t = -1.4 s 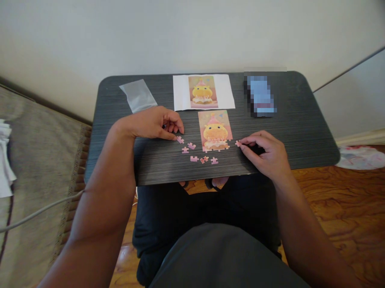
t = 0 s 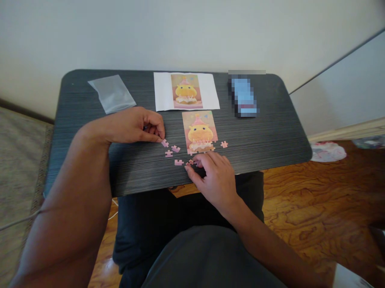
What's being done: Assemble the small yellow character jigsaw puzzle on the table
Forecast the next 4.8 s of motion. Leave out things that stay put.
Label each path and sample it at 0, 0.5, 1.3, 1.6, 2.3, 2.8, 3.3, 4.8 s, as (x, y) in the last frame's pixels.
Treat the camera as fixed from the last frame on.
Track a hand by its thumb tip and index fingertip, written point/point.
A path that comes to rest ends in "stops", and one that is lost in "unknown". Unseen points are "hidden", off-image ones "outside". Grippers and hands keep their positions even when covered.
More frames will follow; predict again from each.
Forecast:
pink knobbed puzzle piece: (168, 154) (168, 154) (168, 154) (168, 154) (168, 154) (173, 157) (178, 158) (178, 158)
right hand: (189, 166)/(194, 164) (201, 170)/(203, 163) (228, 155)/(228, 156) (229, 150)/(229, 148) (162, 158)/(177, 154) (176, 159)/(178, 160) (173, 163)/(181, 159) (201, 166)/(201, 163)

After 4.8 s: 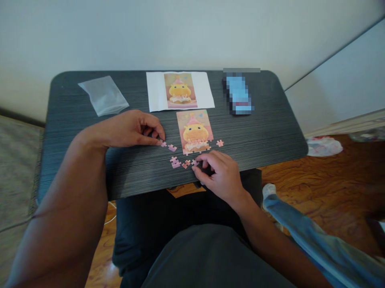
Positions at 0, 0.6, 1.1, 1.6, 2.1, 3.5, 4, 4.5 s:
light pink puzzle piece: (163, 144) (163, 144) (163, 143) (163, 141) (163, 139) hidden (170, 129) (173, 131)
right hand: (197, 166)/(197, 163) (190, 167)/(190, 165) (227, 146)/(227, 141) (223, 145)/(223, 143) (223, 145)/(224, 144) (224, 144)/(222, 144) (224, 143)/(221, 144) (225, 143)/(221, 139)

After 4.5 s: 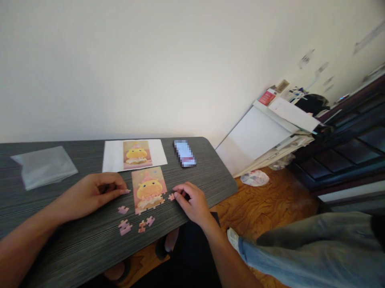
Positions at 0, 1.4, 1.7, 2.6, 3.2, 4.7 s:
left hand: (127, 190)/(123, 196) (129, 190)/(129, 185) (129, 190)/(128, 188) (126, 195)/(129, 194) (126, 199)/(129, 195) (98, 226)/(106, 225)
right hand: (176, 195)/(173, 191) (173, 198)/(174, 196) (174, 199)/(174, 199) (173, 199)/(171, 196) (121, 242)/(133, 229) (125, 232)/(126, 229)

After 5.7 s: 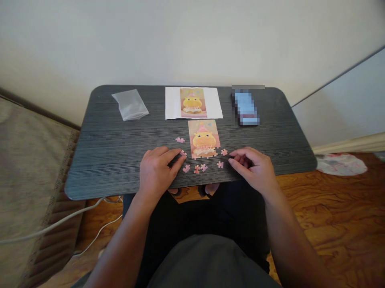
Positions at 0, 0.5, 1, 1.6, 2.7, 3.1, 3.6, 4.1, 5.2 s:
pink straight-edged puzzle piece: (186, 168) (186, 168) (186, 168) (186, 168) (186, 168) (186, 168) (186, 168) (187, 168) (195, 161)
left hand: (183, 156)/(181, 152) (182, 157)/(183, 154) (182, 160)/(183, 156) (184, 160)/(185, 158) (181, 158)/(184, 156) (181, 157)/(184, 151) (187, 175)/(184, 170) (185, 170)/(186, 170) (195, 162)/(196, 161)

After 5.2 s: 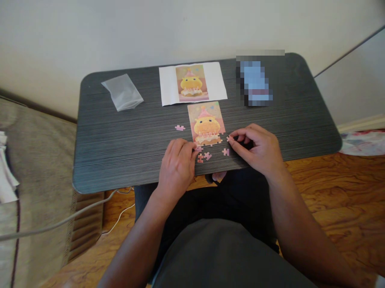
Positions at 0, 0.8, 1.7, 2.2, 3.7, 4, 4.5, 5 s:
left hand: (197, 151)/(197, 150) (196, 153)/(198, 148) (192, 164)/(199, 152) (194, 165)/(202, 152) (190, 166)/(198, 155) (197, 167)/(200, 158) (184, 154)/(186, 142) (193, 158)/(205, 149)
right hand: (232, 141)/(231, 138) (233, 141)/(230, 137) (233, 141)/(231, 137) (234, 141)/(231, 137) (233, 141)/(231, 137) (234, 145)/(232, 142) (230, 158)/(229, 150) (229, 155)/(228, 153)

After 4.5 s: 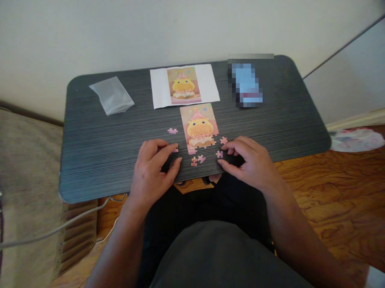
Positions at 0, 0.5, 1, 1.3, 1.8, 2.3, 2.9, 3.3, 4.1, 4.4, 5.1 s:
pink knobbed puzzle piece: (220, 154) (219, 154) (219, 155) (211, 153) (208, 152) (209, 153) (202, 151) (198, 150) (196, 150) stops
left hand: (177, 158)/(179, 146) (186, 162)/(198, 152) (183, 162)/(198, 152) (185, 162)/(198, 153) stops
right hand: (224, 161)/(223, 152) (222, 158)/(221, 156) (220, 159)/(223, 156) (212, 159)/(215, 157) (210, 158)/(208, 146) (208, 158)/(210, 152) (202, 157)/(204, 152) (197, 154)/(200, 151) (201, 152)/(197, 150) stops

